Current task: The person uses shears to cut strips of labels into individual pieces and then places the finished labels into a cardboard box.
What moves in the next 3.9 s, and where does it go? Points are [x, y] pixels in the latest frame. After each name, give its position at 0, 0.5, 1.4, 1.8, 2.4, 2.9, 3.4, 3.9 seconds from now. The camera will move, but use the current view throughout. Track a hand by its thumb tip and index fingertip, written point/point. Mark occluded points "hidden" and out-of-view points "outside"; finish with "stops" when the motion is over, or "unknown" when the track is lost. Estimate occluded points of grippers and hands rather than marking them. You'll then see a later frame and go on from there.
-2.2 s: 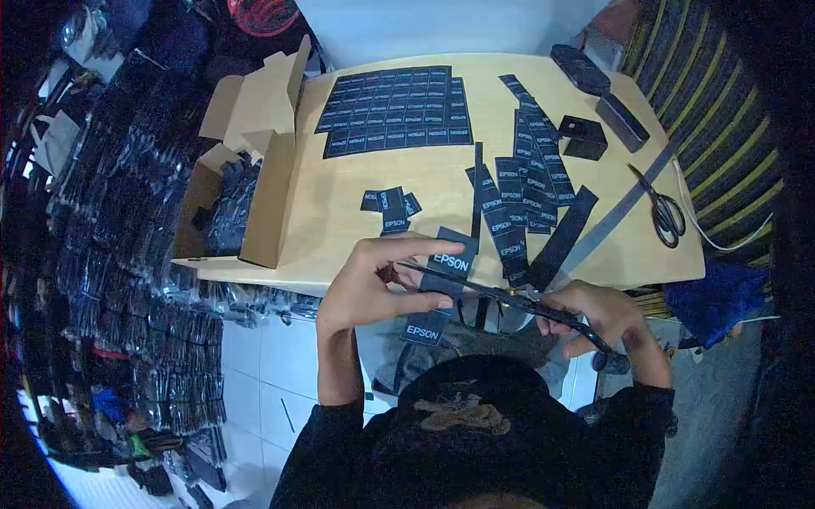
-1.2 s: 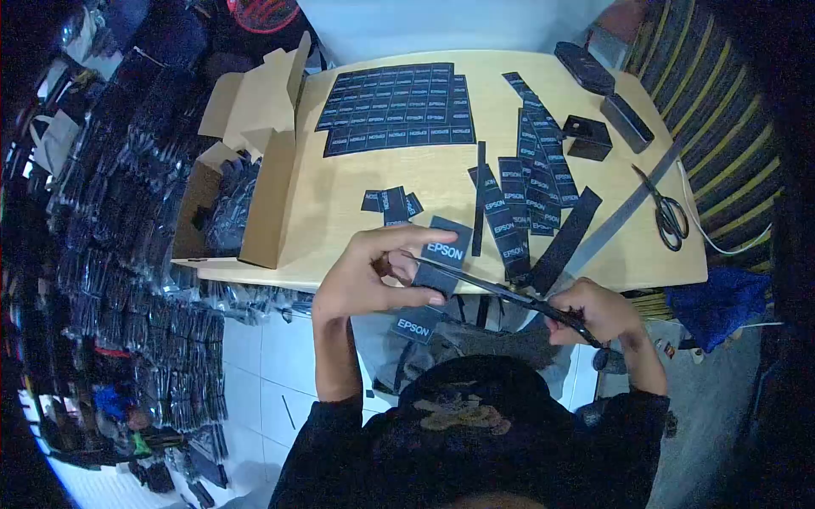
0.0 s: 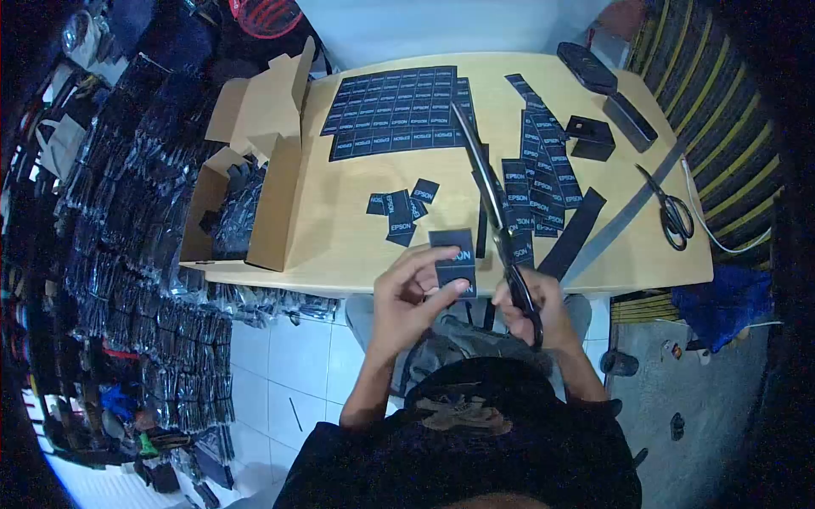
large black shears: [504, 242] [529, 314] [528, 312] [534, 307] [574, 291] [614, 284] [609, 248] [576, 215]
short black Epson label strip: [455, 263] [443, 270] [466, 282] [448, 270] hidden hidden hidden hidden
black Epson label strip: [572, 237] [572, 237] [572, 237] [572, 237] [572, 237] [582, 234] [578, 243] [548, 266]
left hand: [462, 287]/[453, 248] [435, 308]/[443, 252] [456, 321]/[471, 259] [447, 300]/[458, 243] [394, 217]/[364, 169] [580, 264]/[575, 225] [572, 242]/[572, 242] [535, 309]/[534, 245]
right hand: [504, 325]/[503, 301] [569, 387]/[555, 343] [562, 370]/[565, 342] [561, 364]/[568, 341] [587, 364]/[594, 351] [588, 343]/[591, 330] [580, 296]/[581, 282] [550, 267]/[559, 276]

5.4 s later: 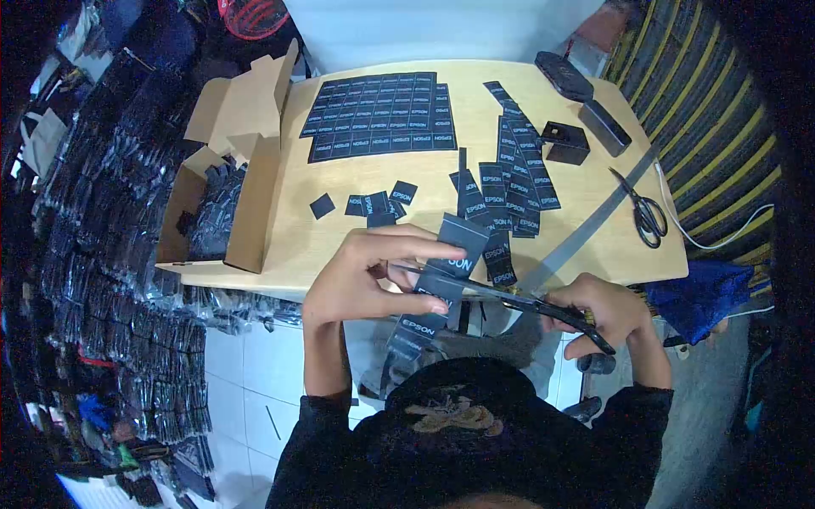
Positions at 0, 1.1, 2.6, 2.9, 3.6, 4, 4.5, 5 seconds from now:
large black shears: [520, 302] [527, 290] [508, 251] [511, 302] [505, 302] [507, 301] [505, 300] [524, 283]
black Epson label strip: [436, 293] [359, 268] [404, 266] [410, 276] [428, 295] [431, 293] [430, 295] [395, 283]
left hand: [438, 315]/[452, 253] [372, 257]/[355, 180] [409, 270]/[393, 229] [415, 290]/[416, 241] [432, 311]/[453, 262] [432, 312]/[450, 262] [433, 317]/[446, 253] [412, 265]/[413, 214]
right hand: [561, 366]/[556, 328] [549, 354]/[558, 331] [513, 321]/[507, 288] [552, 372]/[538, 327] [546, 362]/[540, 327] [548, 360]/[542, 328] [546, 356]/[550, 328] [557, 337]/[568, 320]

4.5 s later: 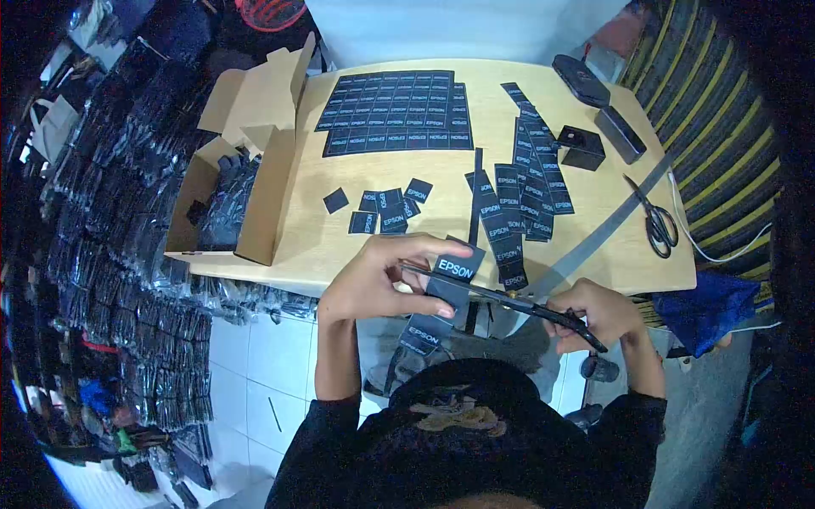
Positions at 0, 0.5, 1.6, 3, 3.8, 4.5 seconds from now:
large black shears: [517, 303] [535, 287] [506, 258] [521, 317] [534, 305] [524, 307]
black Epson label strip: [443, 295] [408, 282] [473, 302] [461, 306] [434, 286] [427, 297]
left hand: [445, 317]/[461, 254] [426, 264]/[429, 213] [475, 320]/[474, 289] [464, 317]/[478, 269] [442, 278]/[453, 231] [438, 295]/[452, 240]
right hand: [554, 361]/[560, 333] [566, 342]/[577, 326] [484, 316]/[492, 311] [560, 374]/[558, 345] [564, 361]/[567, 341] [559, 366]/[561, 344]

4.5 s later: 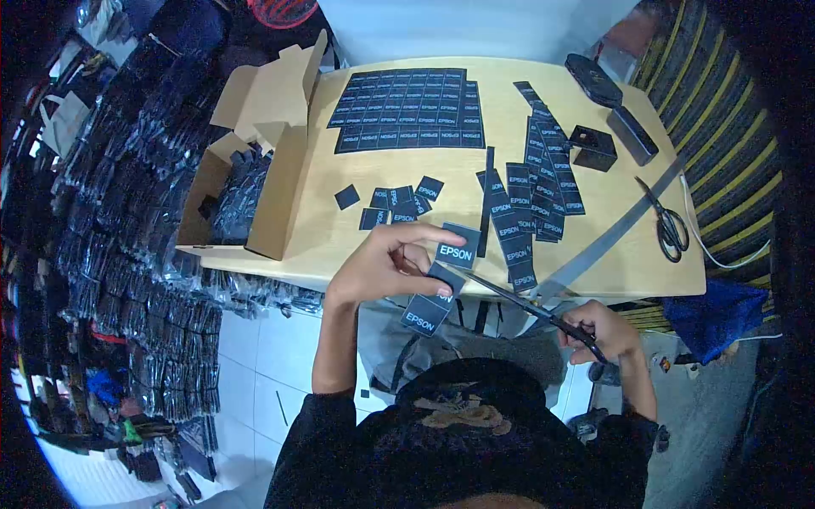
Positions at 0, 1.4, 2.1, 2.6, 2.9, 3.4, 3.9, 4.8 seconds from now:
large black shears: [532, 308] [539, 290] [527, 252] [537, 312] [534, 317] [530, 315] [527, 311] [561, 298]
black Epson label strip: [434, 295] [392, 252] [454, 254] [450, 259] [465, 280] [466, 281] [465, 280] [408, 210]
left hand: [445, 293]/[460, 239] [400, 249]/[376, 175] [463, 274]/[458, 242] [454, 285]/[457, 233] [464, 312]/[479, 257] [463, 313]/[480, 257] [460, 313]/[479, 257] [423, 226]/[416, 194]
right hand: [565, 368]/[568, 346] [533, 356]/[541, 339] [499, 313]/[506, 308] [567, 385]/[560, 339] [567, 380]/[562, 342] [561, 376]/[559, 341] [560, 372]/[557, 340] [578, 355]/[591, 344]

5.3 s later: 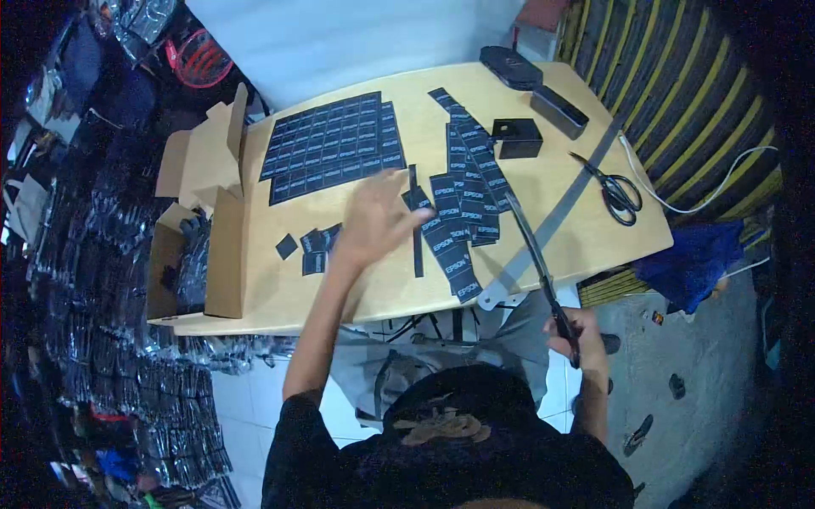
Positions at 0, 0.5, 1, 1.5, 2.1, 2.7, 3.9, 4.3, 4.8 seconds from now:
large black shears: [545, 282] [553, 282] [476, 239] [471, 265] [492, 318] [480, 321] [483, 318] [485, 307] [460, 280]
black Epson label strip: [490, 174] [478, 156] [468, 295] [405, 272] [387, 307] [397, 323] [400, 326] [376, 343] [357, 294]
left hand: [426, 216]/[403, 172] [487, 179]/[488, 158] [461, 353]/[464, 308] [398, 281]/[388, 254] [393, 328]/[388, 268] [399, 344]/[400, 282] [400, 346]/[405, 281] [384, 320]/[381, 260] [367, 300]/[315, 216]
right hand: [541, 344]/[548, 334] [531, 340]/[533, 323] [464, 290]/[460, 290] [472, 330]/[466, 318] [538, 379]/[522, 340] [536, 381]/[515, 339] [529, 365]/[535, 339] [527, 352]/[538, 330] [457, 342]/[457, 318]

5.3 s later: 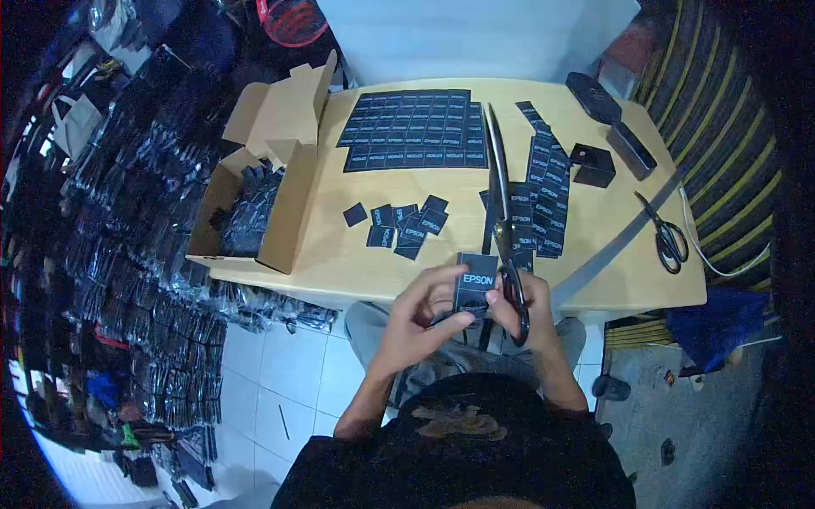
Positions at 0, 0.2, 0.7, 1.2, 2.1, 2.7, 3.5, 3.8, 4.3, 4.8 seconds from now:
large black shears: [504, 239] [499, 247] [536, 327] [531, 323] [530, 316] [556, 299] [499, 251] [521, 311] stops
black Epson label strip: [474, 288] [459, 292] [447, 301] [450, 313] [447, 310] [394, 281] [455, 289] [423, 274] [433, 301] [438, 306]
left hand: [471, 316]/[452, 253] [460, 293]/[454, 260] [451, 309]/[453, 255] [452, 326]/[460, 270] [453, 318]/[460, 261] [404, 258]/[379, 188] [461, 309]/[462, 276] [430, 298]/[417, 242] [432, 327]/[445, 267] [438, 334]/[454, 275]
right hand: [485, 295]/[495, 298] [489, 323]/[497, 305] [564, 396]/[549, 349] [566, 383]/[561, 350] [557, 362]/[571, 347] [565, 360]/[575, 348] [497, 323]/[498, 311] [540, 379]/[532, 331] [554, 381]/[546, 343] [554, 379]/[550, 343]

